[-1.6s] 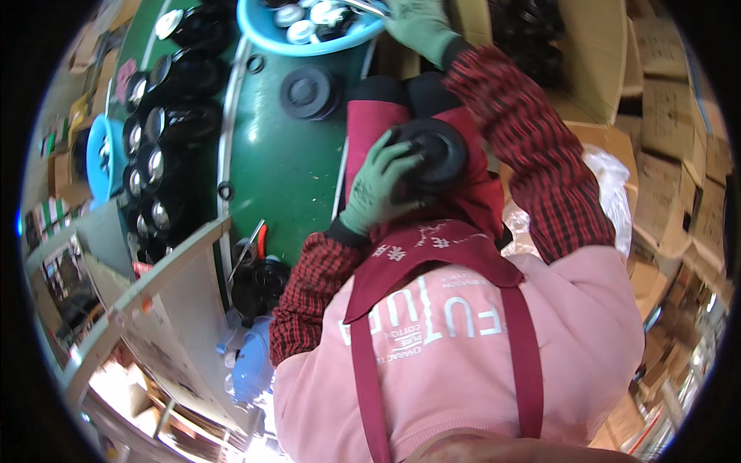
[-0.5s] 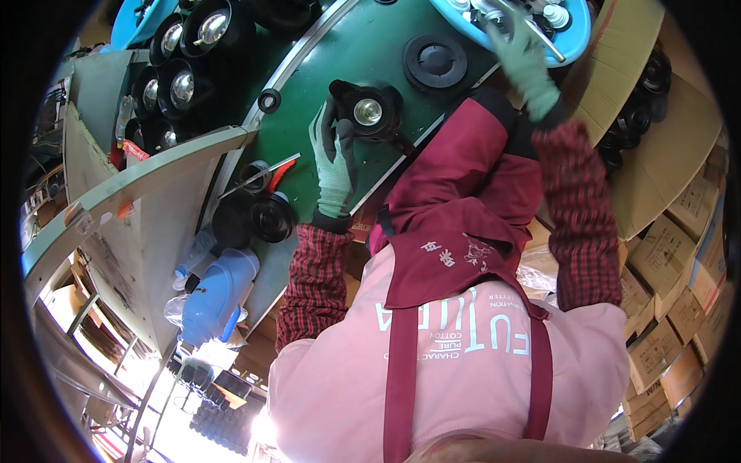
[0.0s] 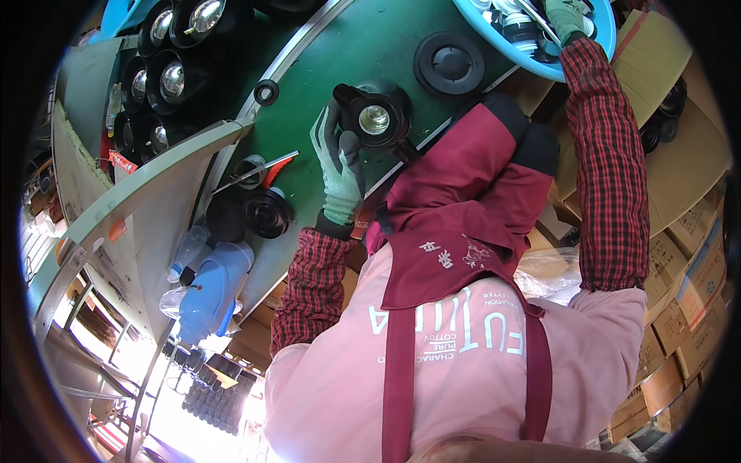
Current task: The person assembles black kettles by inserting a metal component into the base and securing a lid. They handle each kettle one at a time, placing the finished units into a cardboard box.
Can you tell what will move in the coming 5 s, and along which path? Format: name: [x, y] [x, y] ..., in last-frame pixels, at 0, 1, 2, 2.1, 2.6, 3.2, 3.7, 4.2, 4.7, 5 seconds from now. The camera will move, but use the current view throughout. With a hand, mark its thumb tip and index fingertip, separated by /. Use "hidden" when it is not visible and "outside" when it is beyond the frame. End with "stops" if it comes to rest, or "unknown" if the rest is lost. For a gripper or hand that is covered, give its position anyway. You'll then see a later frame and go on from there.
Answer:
black kettle: [377, 116] [385, 122] [391, 116] [383, 114] [378, 115] [368, 128] hidden hidden hidden hidden
black and white kettle lid: hidden [367, 126] [383, 114] [398, 129] [365, 115] [356, 128] hidden hidden hidden hidden
black kettle: [210, 19] [210, 19] [210, 19] [210, 19] [210, 19] [210, 19] [210, 19] [211, 11] [212, 3] [239, 29]
left hand: [351, 138]/[333, 104] [382, 154]/[361, 85] [376, 151]/[380, 81] [371, 152]/[433, 92] [373, 128]/[367, 78] [340, 162]/[372, 102] unknown
right hand: outside [392, 162]/[411, 121] [377, 151]/[394, 124] [377, 149]/[394, 123] [377, 151]/[395, 125] [381, 148]/[387, 122] [354, 107]/[369, 63] [364, 166]/[362, 137] [366, 155]/[365, 124] [363, 148]/[361, 97]

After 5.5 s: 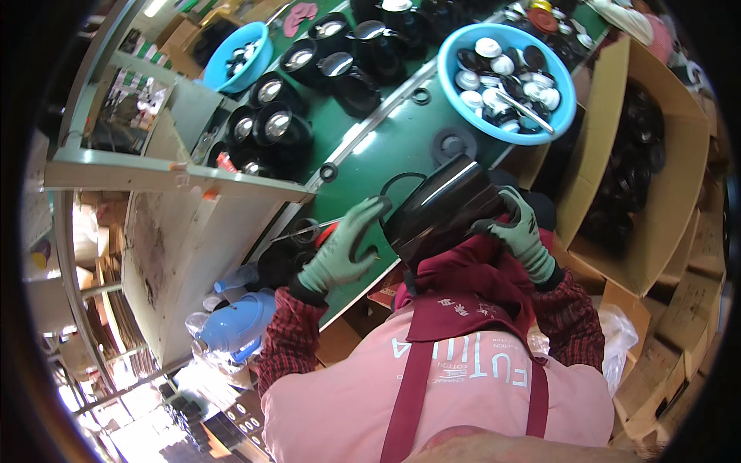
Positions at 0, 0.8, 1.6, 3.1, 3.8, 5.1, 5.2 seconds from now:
black kettle: [443, 211] [420, 255] [389, 241] [460, 250] [474, 258] [523, 275] [520, 277]
round black kettle base: [454, 146] [454, 146] [445, 153] [509, 242] [526, 246] hidden hidden
left hand: [371, 255]/[384, 205] [384, 262]/[382, 226] [382, 257]/[384, 233] [429, 247]/[434, 215] [440, 249]/[455, 217] [505, 311]/[519, 275] [513, 309]/[517, 278]
right hand: [476, 227]/[484, 198] [471, 232]/[456, 229] [432, 170]/[426, 127] [512, 202]/[475, 203] [522, 203]/[490, 200] [556, 252]/[536, 219] [552, 254]/[535, 221]

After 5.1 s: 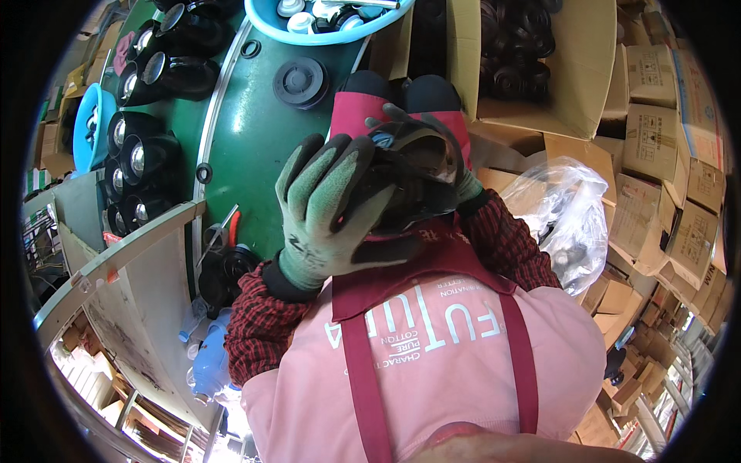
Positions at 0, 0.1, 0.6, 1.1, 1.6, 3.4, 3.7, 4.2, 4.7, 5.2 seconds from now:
black kettle: [405, 179] [405, 183] [405, 198] [388, 191] [394, 202] [412, 135] [414, 139] [418, 141] [384, 170] [392, 155]
round black kettle base: hidden hidden hidden hidden hidden [414, 125] [414, 134] [416, 131] [400, 146] [387, 158]
metal T-handle wrench: [370, 2] hidden hidden hidden hidden [425, 103] [422, 106] [408, 138] [400, 132] [393, 128]
left hand: [404, 232]/[391, 186] [411, 227]/[389, 190] [422, 242]/[390, 212] [352, 205]/[348, 126] [348, 200]/[372, 142] [403, 99]/[399, 69] [401, 112]/[398, 99] [389, 55]/[384, 30] [375, 133]/[357, 128] [372, 122]/[393, 111]
right hand: [448, 131]/[403, 105] [446, 134]/[406, 107] [429, 146]/[390, 128] [411, 163]/[382, 138] [407, 191]/[391, 165] [440, 108]/[423, 91] [434, 107]/[413, 86] [392, 142]/[382, 120] [329, 107]/[328, 98] [407, 141]/[422, 132]

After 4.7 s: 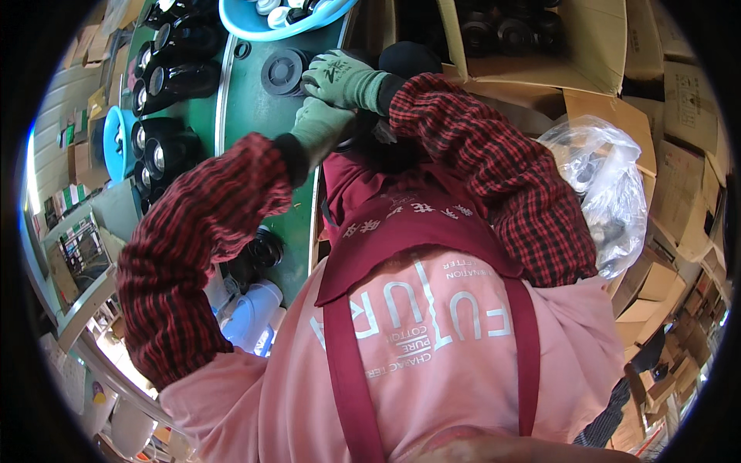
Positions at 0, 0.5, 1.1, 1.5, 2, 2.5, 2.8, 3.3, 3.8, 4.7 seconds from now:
black kettle: [373, 145] [368, 130] [378, 135] [371, 142] [380, 116] [281, 124] [300, 148] [267, 133] stops
round black kettle base: [366, 120] [366, 133] [379, 138] [371, 143] [384, 112] [236, 129] hidden hidden hidden hidden
metal T-handle wrench: [364, 104] [368, 100] [377, 111] [371, 119] [310, 2] outside stops
left hand: [355, 110]/[343, 107] [353, 99]/[370, 85] [354, 115]/[384, 97] [364, 106]/[387, 97] [379, 157]/[365, 90] [246, 139]/[250, 126] [275, 146]/[279, 133] [255, 152]/[252, 144] [254, 164]/[239, 157] [282, 170]/[267, 145]
right hand: [310, 93]/[311, 84] [380, 114]/[396, 102] [399, 140]/[385, 131] [367, 140]/[372, 132] [313, 5]/[324, 11] outside outside outside outside outside

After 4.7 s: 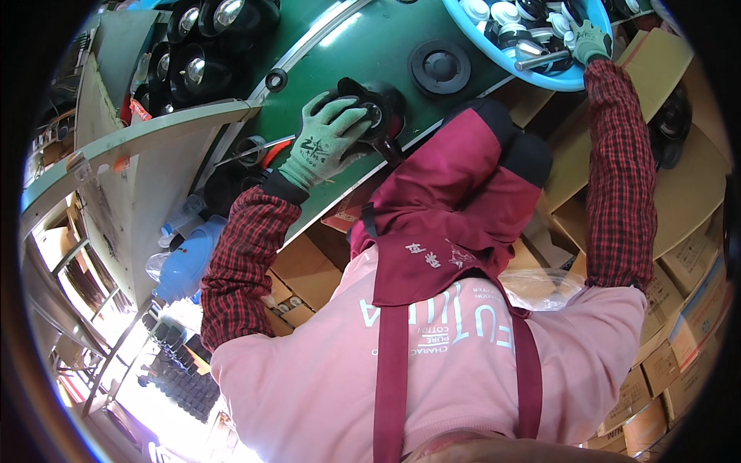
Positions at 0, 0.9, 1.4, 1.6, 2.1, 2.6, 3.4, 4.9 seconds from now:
black kettle: [373, 112] [385, 124] [384, 116] [384, 113] [382, 119] [379, 116] [357, 117] outside
black and white kettle lid: hidden [371, 179] [374, 115] [373, 109] [376, 118] [371, 119] [349, 117] outside
black kettle: [237, 15] [237, 15] [237, 15] [237, 15] [237, 15] [237, 15] [237, 15] [294, 61]
left hand: [360, 157]/[370, 123] [365, 209]/[343, 142] [370, 137]/[375, 79] [366, 134]/[373, 77] [365, 124]/[377, 73] [361, 135]/[376, 92] [326, 136]/[382, 122] [285, 125]/[293, 108]
right hand: [577, 44]/[571, 21] [387, 198]/[387, 163] [374, 149]/[392, 131] [372, 148]/[390, 129] [371, 146]/[389, 126] [380, 149]/[394, 125] [398, 137]/[393, 113] [369, 108]/[329, 79]

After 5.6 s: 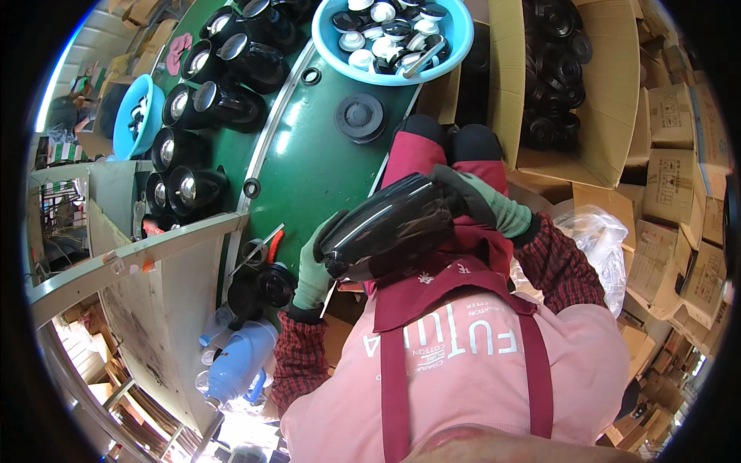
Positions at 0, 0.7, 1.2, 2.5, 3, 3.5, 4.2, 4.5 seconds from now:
black kettle: [388, 228] [323, 230] [328, 215] [363, 199] [381, 213] [370, 212] [402, 213] [384, 189]
round black kettle base: [360, 117] [356, 125] [364, 131] [430, 167] [447, 173] [436, 173] [462, 188] [462, 172]
left hand: [353, 250]/[341, 212] [337, 262]/[330, 241] [329, 247]/[319, 226] [329, 239]/[324, 204] [335, 227]/[324, 194] [330, 222]/[324, 193] [359, 216]/[354, 178] [343, 222]/[341, 194]
right hand: [437, 183]/[422, 186] [347, 146]/[335, 108] [358, 182]/[345, 108] [427, 192]/[411, 142] [448, 153]/[415, 130] [437, 173]/[416, 136] [443, 157]/[412, 150] [480, 162]/[454, 119]

